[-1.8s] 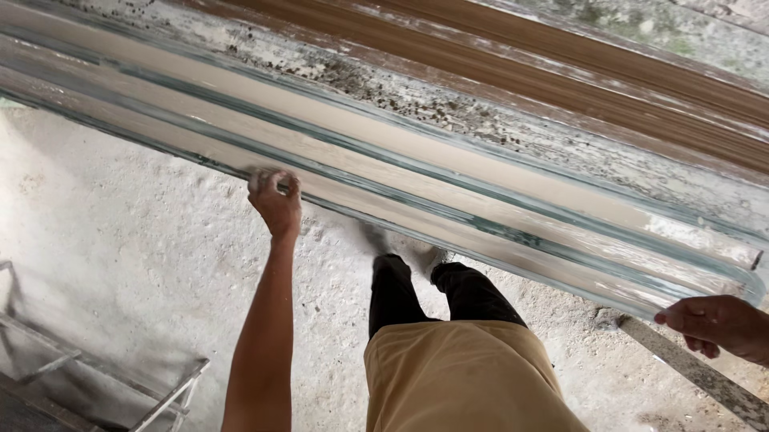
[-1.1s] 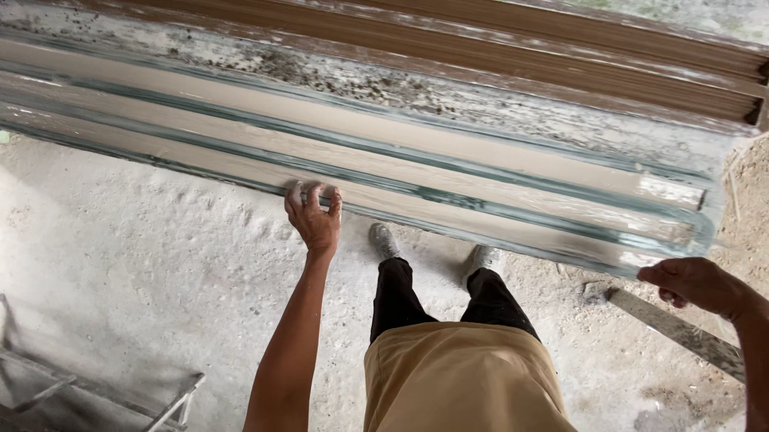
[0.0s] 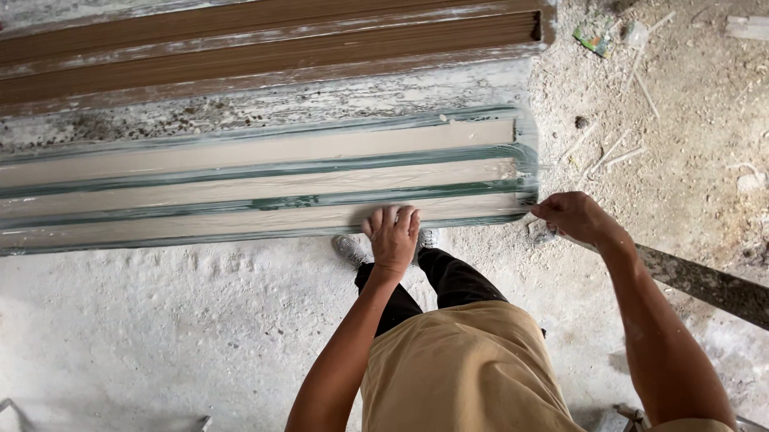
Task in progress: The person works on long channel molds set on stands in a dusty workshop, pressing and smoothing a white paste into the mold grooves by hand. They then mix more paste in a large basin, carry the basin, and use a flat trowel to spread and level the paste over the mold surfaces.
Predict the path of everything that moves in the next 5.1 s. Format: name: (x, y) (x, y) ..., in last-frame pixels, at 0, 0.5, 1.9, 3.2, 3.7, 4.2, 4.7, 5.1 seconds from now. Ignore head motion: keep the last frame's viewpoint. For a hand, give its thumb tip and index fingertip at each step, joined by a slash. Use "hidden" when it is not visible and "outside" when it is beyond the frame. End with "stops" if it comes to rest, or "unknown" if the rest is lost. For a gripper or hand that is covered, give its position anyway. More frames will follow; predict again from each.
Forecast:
left hand: (418, 214)/(412, 210) (463, 207)/(452, 190) (523, 218)/(519, 214) (451, 237)/(458, 205) (455, 220)/(448, 191) (507, 184)/(506, 174) (475, 165)/(470, 162) (456, 190)/(459, 180)
right hand: (533, 211)/(540, 218) (564, 222)/(576, 212) (523, 242)/(539, 231) (473, 241)/(492, 207) (502, 219)/(529, 197) (518, 209)/(532, 198) (480, 173)/(486, 170) (486, 174)/(493, 174)

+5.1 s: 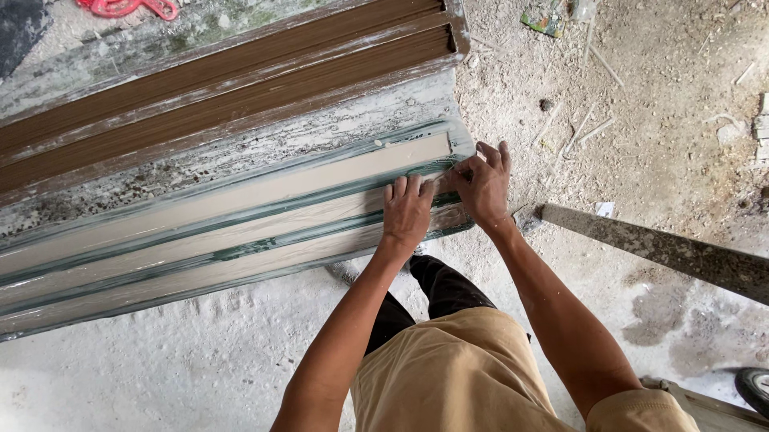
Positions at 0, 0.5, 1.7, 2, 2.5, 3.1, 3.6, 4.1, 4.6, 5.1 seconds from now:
left hand: (426, 194)/(427, 185) (429, 209)/(431, 175) (426, 201)/(436, 169) (440, 213)/(437, 179) (426, 200)/(421, 174) (426, 226)/(418, 196) (333, 230)/(309, 206) (262, 277)/(234, 261) (132, 377)/(107, 367) outside
right hand: (451, 174)/(458, 173) (435, 210)/(435, 178) (433, 220)/(443, 186) (437, 229)/(440, 195) (436, 233)/(448, 197) (429, 219)/(440, 184) (379, 232)/(390, 191) (268, 244)/(277, 202) (126, 273)/(130, 231) outside

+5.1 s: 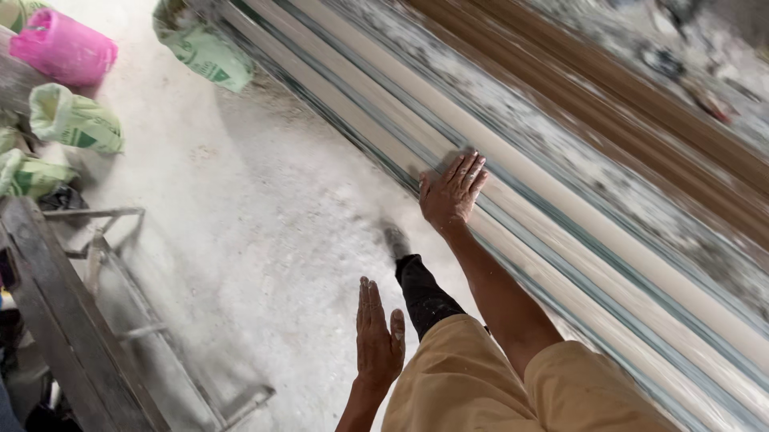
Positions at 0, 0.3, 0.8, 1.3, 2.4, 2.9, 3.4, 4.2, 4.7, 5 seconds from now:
left hand: (397, 313)/(371, 285) (293, 235)/(271, 216) (205, 150)/(198, 136) (132, 76)/(131, 60) outside unknown
right hand: (424, 177)/(464, 157) (350, 114)/(387, 97) (293, 78)/(324, 59) (252, 25)/(288, 17) outside outside outside outside outside outside

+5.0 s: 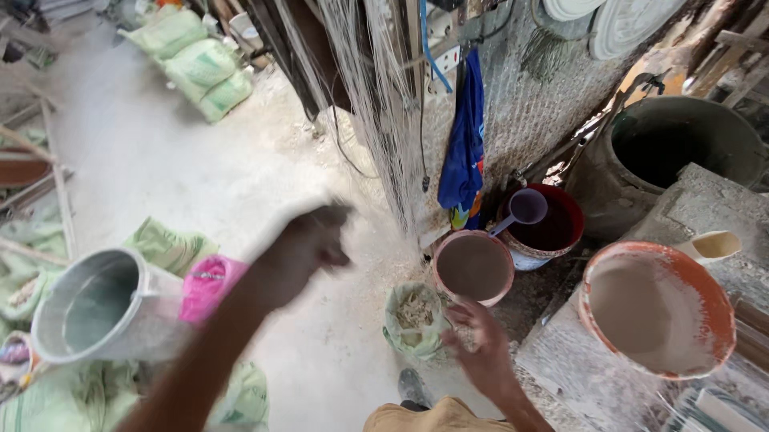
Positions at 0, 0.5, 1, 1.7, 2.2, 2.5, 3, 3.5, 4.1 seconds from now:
bunch of long white fiber strands: (348, 222) (506, 418) outside outside outside outside outside outside outside
left hand: (330, 223)/(349, 211) (471, 364)/(477, 363) outside (621, 377)/(614, 374) (644, 366)/(638, 363) (631, 365)/(623, 361) (620, 363)/(612, 358) (601, 361)/(580, 354) outside
right hand: (447, 335)/(459, 299) outside/(602, 428) outside outside outside outside outside outside outside

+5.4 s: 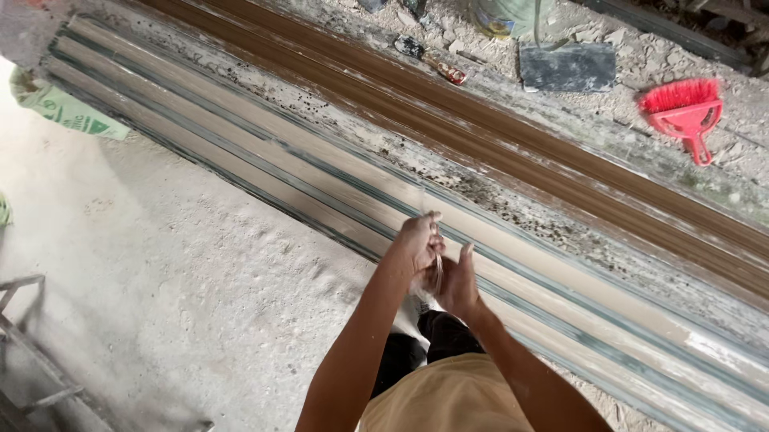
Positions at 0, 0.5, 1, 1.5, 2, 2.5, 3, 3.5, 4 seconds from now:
bunch of long white fiber strands: (427, 228) (503, 260) (595, 290) (656, 311) (689, 326) (733, 348) (751, 381) stops
left hand: (435, 215)/(440, 221) (452, 196)/(463, 200) (527, 232)/(529, 226) (653, 357)/(636, 349) (636, 345)/(608, 308) (740, 413)/(710, 364) outside outside outside
right hand: (476, 241)/(424, 253) (707, 414)/(697, 417) outside (760, 387)/(726, 376) outside outside outside outside outside

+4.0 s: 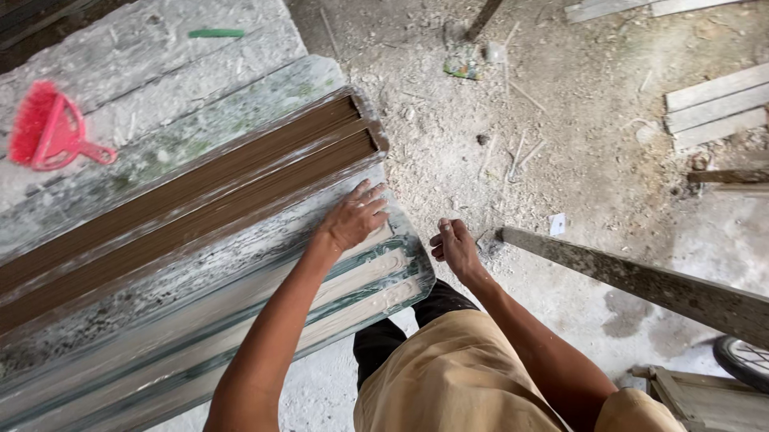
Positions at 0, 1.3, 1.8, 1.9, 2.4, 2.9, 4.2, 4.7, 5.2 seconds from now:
left hand: (380, 217)/(382, 217) (351, 275)/(339, 245) (288, 318)/(278, 287) (270, 326)/(261, 295) (200, 344)/(189, 313) (87, 409)/(77, 377) outside outside outside
right hand: (443, 218)/(439, 229) (358, 265)/(363, 229) (297, 302)/(315, 265) (276, 313)/(296, 274) (176, 355)/(200, 310) (95, 389)/(127, 345) outside outside outside

